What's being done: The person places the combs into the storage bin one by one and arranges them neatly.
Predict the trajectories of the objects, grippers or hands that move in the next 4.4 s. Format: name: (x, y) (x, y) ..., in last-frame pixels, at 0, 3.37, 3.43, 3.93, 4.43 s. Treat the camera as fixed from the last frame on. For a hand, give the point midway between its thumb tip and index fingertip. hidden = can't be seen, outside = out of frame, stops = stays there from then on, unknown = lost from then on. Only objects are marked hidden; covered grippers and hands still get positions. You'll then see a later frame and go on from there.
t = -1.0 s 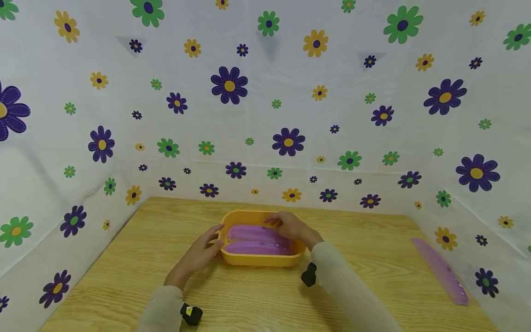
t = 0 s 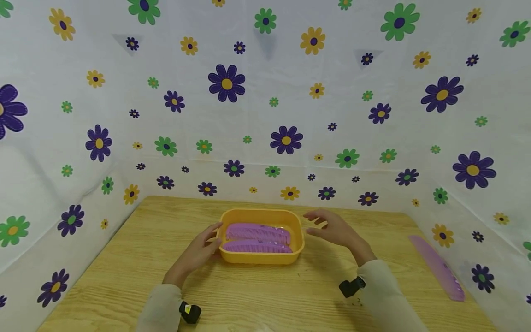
translucent purple comb: (436, 267) hidden hidden hidden (416, 258)

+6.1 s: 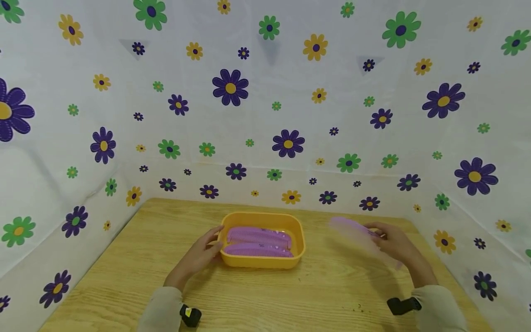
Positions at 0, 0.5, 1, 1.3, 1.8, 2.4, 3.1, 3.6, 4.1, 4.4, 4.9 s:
translucent purple comb: (366, 241) (347, 235) (322, 231) (315, 231) (307, 232) (290, 233) (274, 234) (264, 235) (260, 239) (260, 242) (260, 244)
right hand: (366, 231) (347, 225) (324, 222) (317, 223) (310, 224) (296, 225) (282, 226) (275, 225) (269, 230) (267, 234) (266, 237)

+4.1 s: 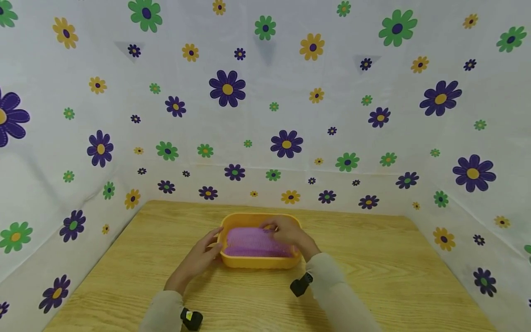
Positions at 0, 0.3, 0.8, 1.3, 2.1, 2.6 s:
right hand: (268, 230) (267, 234) (265, 237) (263, 242) (264, 242) (285, 229)

